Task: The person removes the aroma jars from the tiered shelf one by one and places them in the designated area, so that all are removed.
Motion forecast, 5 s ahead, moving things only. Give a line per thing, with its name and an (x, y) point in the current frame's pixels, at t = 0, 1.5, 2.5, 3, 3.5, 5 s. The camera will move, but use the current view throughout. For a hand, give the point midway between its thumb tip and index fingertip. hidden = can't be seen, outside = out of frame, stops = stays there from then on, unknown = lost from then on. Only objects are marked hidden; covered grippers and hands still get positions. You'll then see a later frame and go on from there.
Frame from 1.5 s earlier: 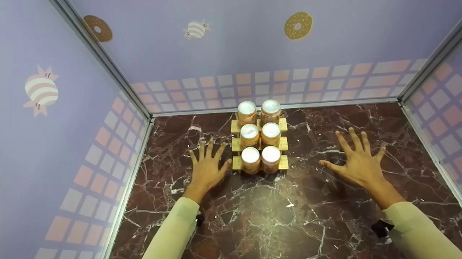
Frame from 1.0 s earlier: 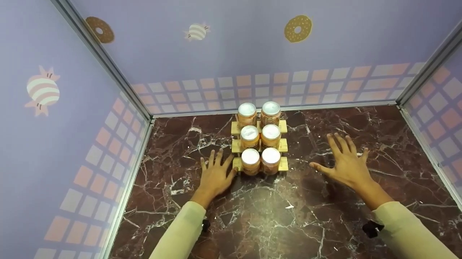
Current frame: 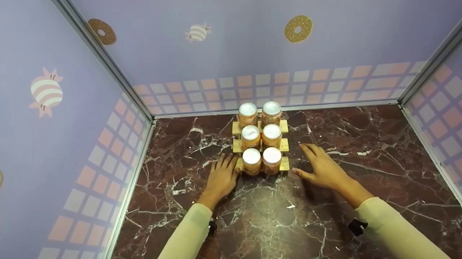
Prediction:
orange aroma jar with white lid: (272, 160) (271, 160) (275, 160) (286, 158) (296, 154) (304, 148)
right hand: (294, 154) (269, 156) (272, 158) (283, 155) (294, 152) (301, 144)

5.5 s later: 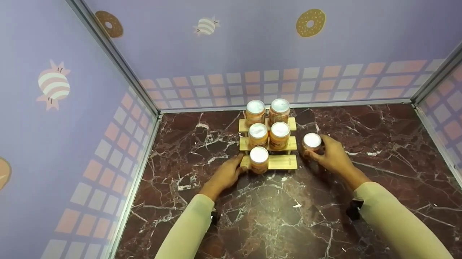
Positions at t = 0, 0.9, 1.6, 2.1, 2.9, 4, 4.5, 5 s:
right hand: (309, 142) (309, 141) (310, 139) (310, 137) (291, 143) (268, 157) (261, 157) (259, 155)

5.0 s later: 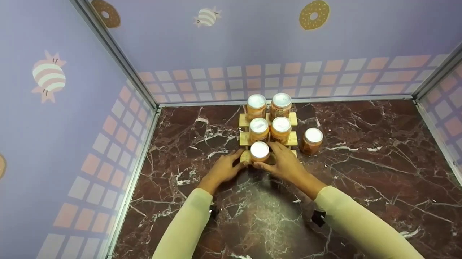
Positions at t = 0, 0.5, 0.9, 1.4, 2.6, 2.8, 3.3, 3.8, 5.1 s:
orange aroma jar with white lid: (260, 154) (260, 154) (264, 154) (278, 155) (310, 153) (315, 152) (323, 152) (332, 147) (333, 140)
right hand: (259, 150) (257, 151) (261, 151) (276, 153) (307, 148) (314, 148) (322, 147) (331, 143) (332, 137)

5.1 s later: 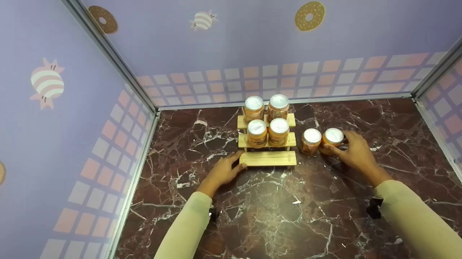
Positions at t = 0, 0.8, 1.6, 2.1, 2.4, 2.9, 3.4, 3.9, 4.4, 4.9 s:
right hand: (330, 137) (330, 137) (331, 138) (330, 137) (332, 132) (319, 127) (296, 128) (281, 129) (277, 128) (277, 127)

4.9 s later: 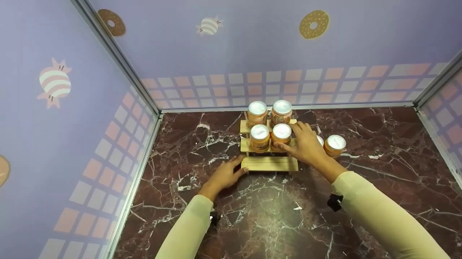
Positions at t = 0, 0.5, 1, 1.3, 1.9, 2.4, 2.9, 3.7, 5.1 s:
orange aroma jar with white lid: (282, 136) (285, 136) (292, 139) (296, 141) (303, 148) (308, 153) (312, 160) (314, 165) (314, 165)
right hand: (279, 132) (283, 134) (288, 135) (293, 137) (301, 144) (305, 150) (310, 156) (312, 161) (312, 161)

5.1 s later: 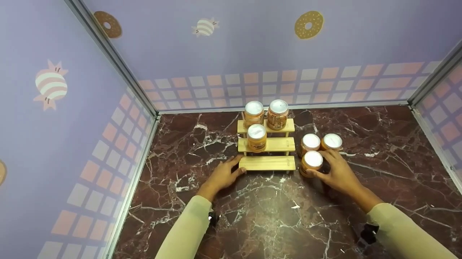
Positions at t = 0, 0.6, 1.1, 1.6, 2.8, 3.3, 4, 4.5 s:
right hand: (309, 160) (310, 159) (313, 154) (307, 148) (279, 142) (271, 141) (261, 136) (257, 134)

